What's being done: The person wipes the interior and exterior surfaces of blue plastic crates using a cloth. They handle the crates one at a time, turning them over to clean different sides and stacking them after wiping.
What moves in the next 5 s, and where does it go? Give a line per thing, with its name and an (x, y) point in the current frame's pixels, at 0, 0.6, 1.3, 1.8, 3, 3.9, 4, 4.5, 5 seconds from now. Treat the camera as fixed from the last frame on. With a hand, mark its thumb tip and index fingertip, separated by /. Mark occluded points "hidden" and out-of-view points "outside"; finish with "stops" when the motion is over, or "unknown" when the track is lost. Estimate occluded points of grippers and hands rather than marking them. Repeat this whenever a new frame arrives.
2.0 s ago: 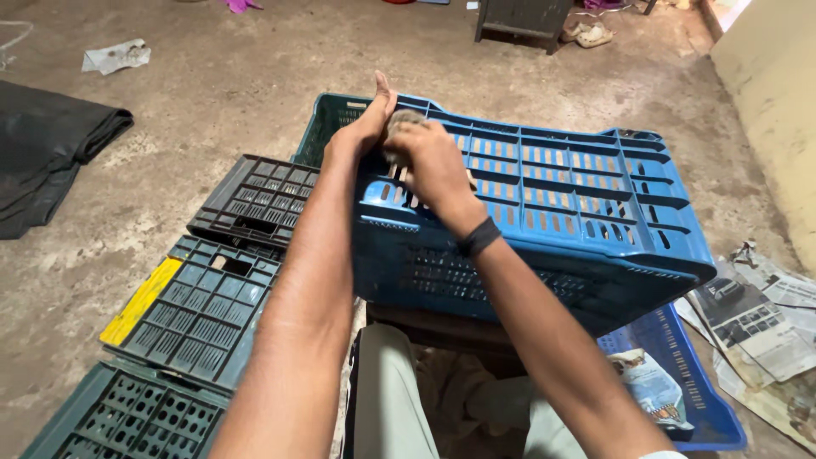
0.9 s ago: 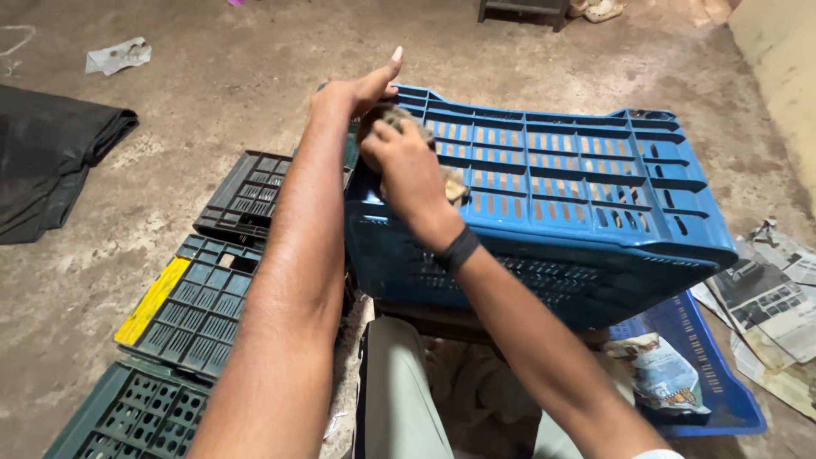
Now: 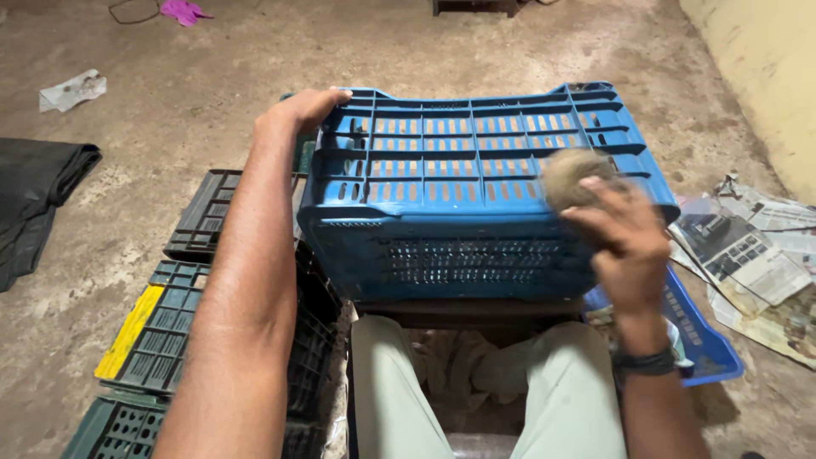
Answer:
blue plastic crate: (478, 204) (474, 201) (471, 204) (477, 201) (472, 196) (469, 200) (470, 201) (462, 207) (462, 200)
brownish wiping cloth: (576, 181) (447, 146) (608, 151) (628, 127) (629, 269) (642, 84) (638, 88) (656, 108) (645, 120)
left hand: (345, 96)/(330, 106) (348, 109)/(334, 90) (354, 126)/(325, 93) (345, 124)/(325, 95) (319, 259)/(326, 258) (305, 99)/(322, 108) (309, 97)/(325, 108) (307, 115)/(322, 132) (481, 84)/(471, 73)
right hand: (600, 237)/(564, 206) (462, 182)/(436, 161) (653, 175)/(614, 138) (669, 158)/(651, 115) (620, 273)/(635, 259) (651, 107)/(642, 112) (647, 108)/(637, 112) (642, 112)/(634, 119) (643, 145)/(687, 100)

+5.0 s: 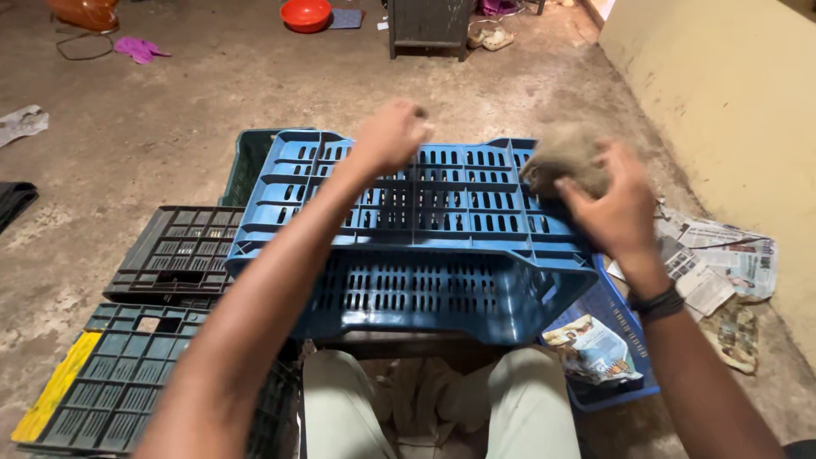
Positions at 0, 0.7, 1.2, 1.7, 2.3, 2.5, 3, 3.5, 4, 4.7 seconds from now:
blue plastic crate: (414, 236) (407, 240) (407, 239) (405, 242) (409, 237) (408, 238) (401, 239) (411, 241) (394, 238) (406, 236)
brownish wiping cloth: (567, 159) (520, 160) (518, 168) (528, 173) (527, 130) (518, 152) (528, 210) (520, 131) (529, 204) (521, 138)
left hand: (424, 128)/(416, 118) (481, 181)/(485, 150) (473, 171)/(475, 143) (474, 171)/(476, 144) (476, 167)/(479, 141) (476, 168)/(478, 144) (478, 169)/(480, 146) (487, 172)/(477, 147) (485, 168)/(467, 143) (481, 163)/(464, 137)
right hand: (567, 182)/(599, 142) (521, 176)/(517, 134) (535, 182)/(508, 154) (541, 179)/(518, 160) (526, 133)/(529, 104) (531, 162)/(519, 134) (539, 224)/(524, 186) (512, 141)/(523, 112) (516, 216)/(534, 182) (516, 139)/(529, 113)

